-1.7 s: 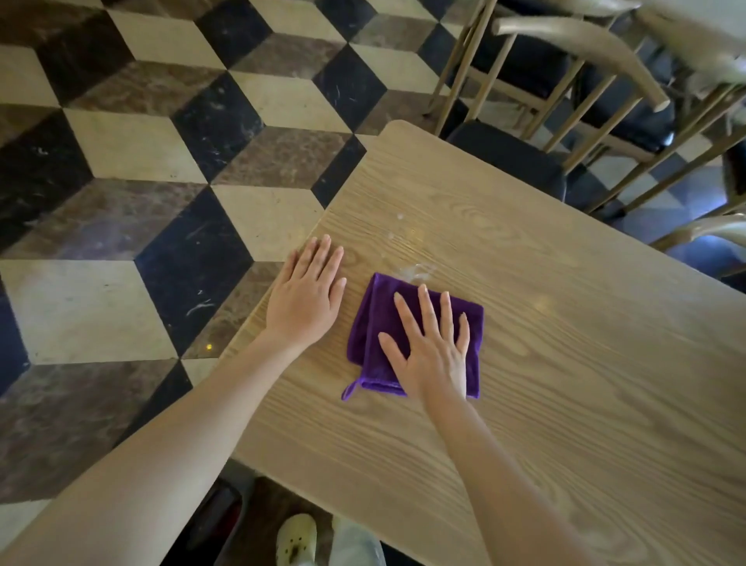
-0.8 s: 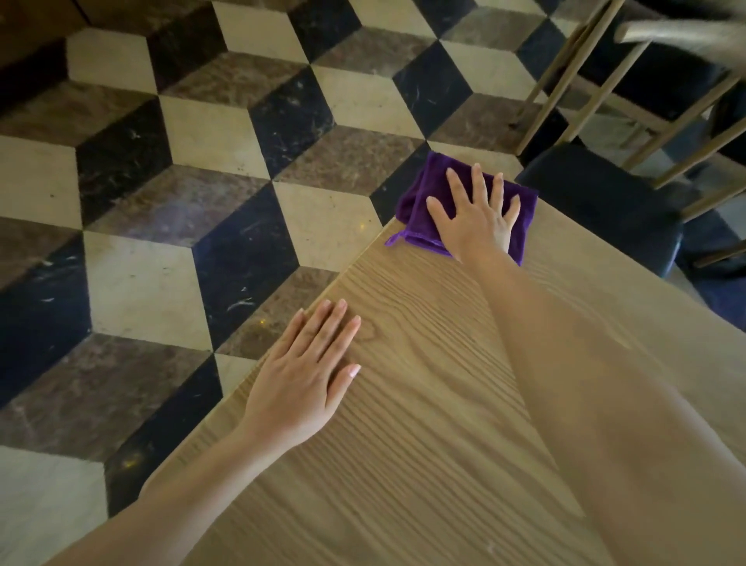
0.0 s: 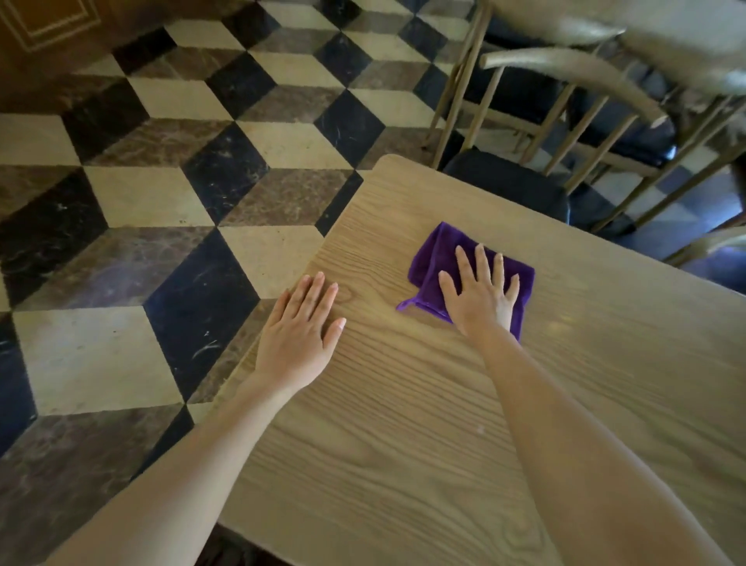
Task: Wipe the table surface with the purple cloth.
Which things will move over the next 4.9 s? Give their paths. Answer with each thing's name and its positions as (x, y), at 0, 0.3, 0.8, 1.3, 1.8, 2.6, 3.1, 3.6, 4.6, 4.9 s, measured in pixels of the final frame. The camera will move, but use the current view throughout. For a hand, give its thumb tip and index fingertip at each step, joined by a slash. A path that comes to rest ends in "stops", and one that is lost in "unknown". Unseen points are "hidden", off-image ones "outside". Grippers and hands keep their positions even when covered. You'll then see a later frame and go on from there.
purple cloth: (472, 280) (457, 410) (386, 407) (346, 289) (286, 453) (457, 540) (520, 419) (557, 273) (559, 440) (507, 520)
left hand: (340, 318)/(328, 282) (333, 326)/(324, 286) (257, 423)/(240, 367) (261, 418)/(245, 368) (228, 419)/(224, 363) (360, 454)/(358, 396) (442, 358)/(438, 315) (446, 354)/(437, 317) (442, 350)/(437, 310) (461, 402)/(463, 361)
right hand: (444, 275)/(461, 249) (422, 398)/(450, 360) (345, 401)/(371, 352) (310, 286)/(324, 251) (238, 459)/(260, 396) (425, 524)/(453, 470) (488, 396)/(517, 365) (529, 262)/(546, 242) (521, 432)/(546, 393) (467, 511)/(501, 467)

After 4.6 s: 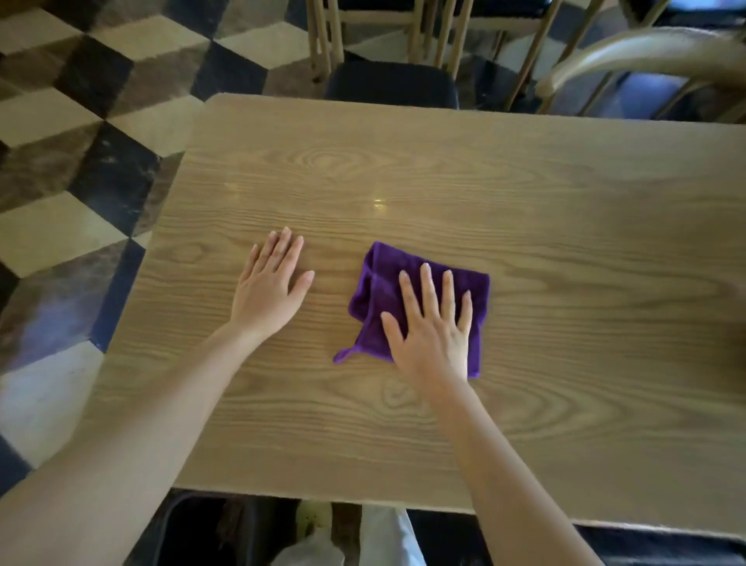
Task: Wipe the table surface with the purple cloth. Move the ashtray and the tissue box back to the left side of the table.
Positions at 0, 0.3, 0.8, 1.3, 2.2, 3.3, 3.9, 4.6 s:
purple cloth: (420, 308) (385, 386) (336, 436) (351, 456) outside (704, 455) (711, 455) (711, 455)
left hand: (306, 271)/(294, 235) (327, 309)/(325, 273) (319, 386)/(332, 348) (333, 407)/(340, 397) outside (664, 400)/(666, 403) (713, 354)/(706, 343) outside
right hand: (387, 315)/(406, 273) (347, 395)/(375, 349) (365, 409)/(384, 364) (437, 458)/(430, 442) outside outside outside outside

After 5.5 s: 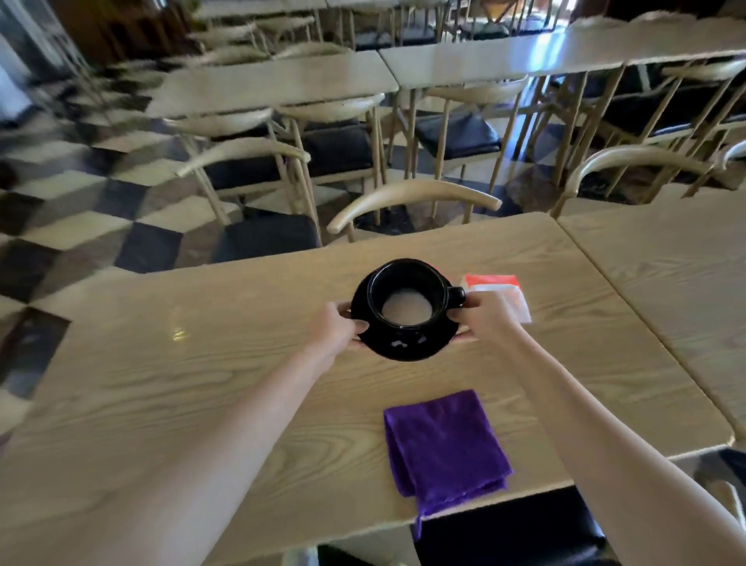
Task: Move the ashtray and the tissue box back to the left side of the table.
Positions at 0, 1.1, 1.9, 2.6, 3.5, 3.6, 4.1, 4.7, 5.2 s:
black cup-shaped ashtray with saucer: (406, 308) (118, 333) (130, 321) stops
left hand: (365, 329)/(360, 308) (71, 357)/(83, 335) (87, 337)/(98, 320) (77, 345)/(84, 323) (273, 287)/(282, 290) (315, 286)/(320, 288) (451, 293)/(443, 285) (473, 288)/(464, 290) (477, 289)/(468, 284)
right hand: (453, 319)/(444, 312) (161, 330)/(140, 326) (156, 321)/(149, 318) (157, 317)/(158, 311) (342, 282)/(342, 280) (386, 281)/(386, 279) (521, 307)/(528, 281) (513, 295)/(518, 295) (508, 298)/(504, 298)

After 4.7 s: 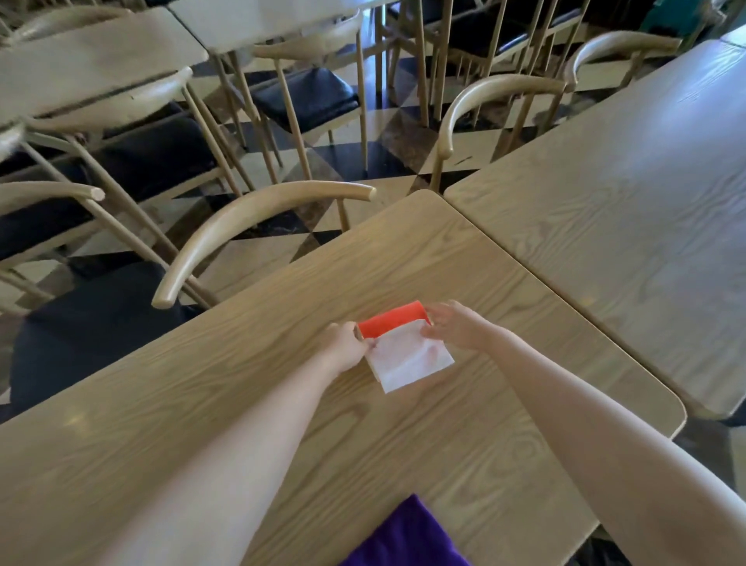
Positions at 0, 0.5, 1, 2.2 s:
red and white tissue box: (403, 344) (396, 343) (293, 328) outside
left hand: (374, 338)/(365, 343) (380, 340)/(367, 333) (273, 318)/(247, 306) outside
right hand: (425, 330)/(430, 331) (420, 334)/(416, 331) (313, 304)/(311, 292) outside/(1, 517)

